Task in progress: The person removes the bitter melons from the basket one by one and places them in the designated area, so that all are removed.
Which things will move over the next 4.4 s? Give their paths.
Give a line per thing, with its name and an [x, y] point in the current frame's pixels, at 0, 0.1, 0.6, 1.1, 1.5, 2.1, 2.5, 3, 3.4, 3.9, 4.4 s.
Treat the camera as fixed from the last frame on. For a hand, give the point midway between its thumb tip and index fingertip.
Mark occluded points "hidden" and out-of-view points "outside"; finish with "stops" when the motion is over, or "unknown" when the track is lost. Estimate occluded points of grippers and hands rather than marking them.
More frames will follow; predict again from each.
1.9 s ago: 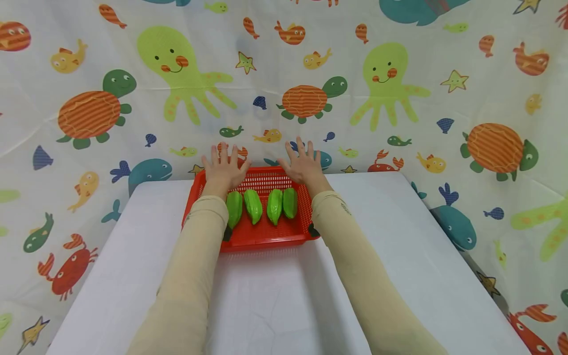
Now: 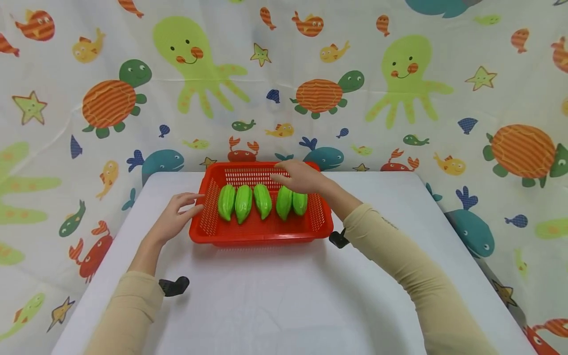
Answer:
left hand: [197, 202] [194, 206] [194, 214] stops
right hand: [267, 174] [263, 175] [238, 182] [235, 181] [232, 180] [221, 180] [222, 189] [216, 183] [215, 173] [219, 184] [217, 196]

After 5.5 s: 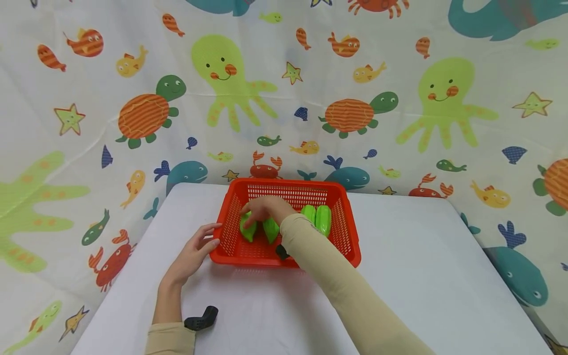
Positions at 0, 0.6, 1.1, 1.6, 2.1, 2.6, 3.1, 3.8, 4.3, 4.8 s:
green bitter melon: [248, 224] [248, 219] [252, 217] [256, 210] [264, 202] [283, 195] [318, 191] [347, 204] [377, 209] [381, 222]
right hand: [236, 222] [235, 217] [238, 214] [242, 208] [251, 202] [271, 199] [308, 191] [342, 201] [373, 203] [376, 218]

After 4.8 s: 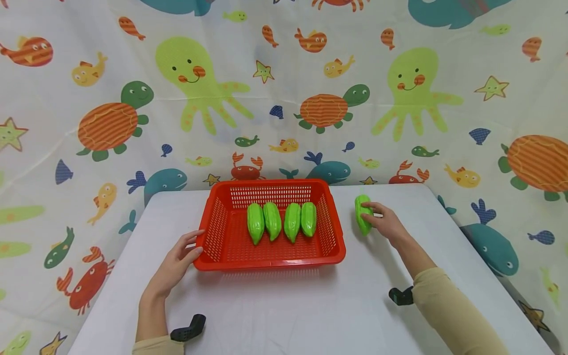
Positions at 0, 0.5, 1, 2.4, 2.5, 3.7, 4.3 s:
green bitter melon: [363, 214] [359, 218] [355, 215] [353, 213] stops
right hand: [358, 210] [353, 214] [348, 210] [348, 206] [349, 205] [346, 173] [330, 160]

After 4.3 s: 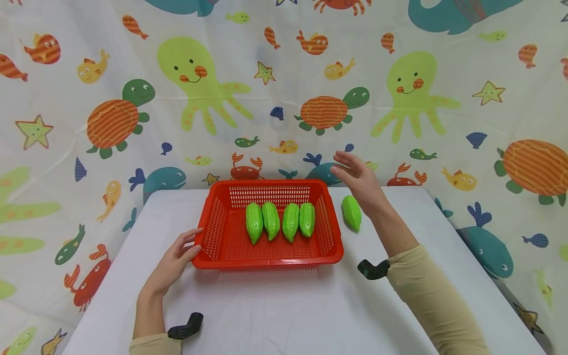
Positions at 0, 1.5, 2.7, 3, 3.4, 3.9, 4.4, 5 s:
right hand: [330, 160] [285, 151] [262, 163] [252, 172] [244, 190] [245, 202] [245, 206] [242, 211]

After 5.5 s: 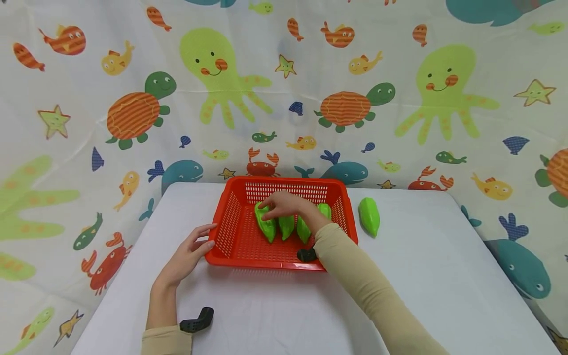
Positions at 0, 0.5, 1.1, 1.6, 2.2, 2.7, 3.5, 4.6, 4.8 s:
green bitter melon: [265, 221] [265, 222] [263, 223] [264, 222] [265, 221] [262, 221] [259, 200] [345, 171] [360, 184]
right hand: [255, 216] [251, 218] [249, 219] [249, 220] [250, 221] [247, 219] [247, 193] [341, 160] [357, 172]

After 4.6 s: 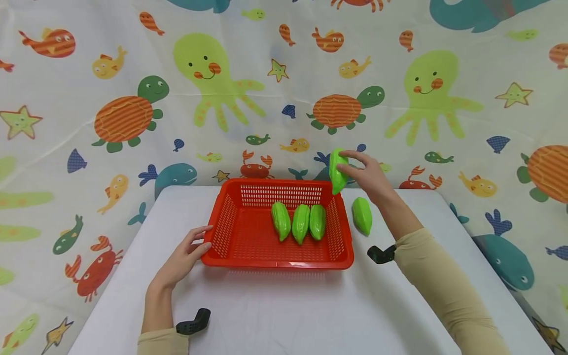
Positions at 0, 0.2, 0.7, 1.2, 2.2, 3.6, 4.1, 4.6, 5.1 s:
green bitter melon: [337, 172] [352, 183] [381, 197] [390, 210] [381, 217] stops
right hand: [334, 160] [349, 172] [379, 185] [386, 200] [375, 209] [381, 202] [384, 194] [378, 185] [364, 176]

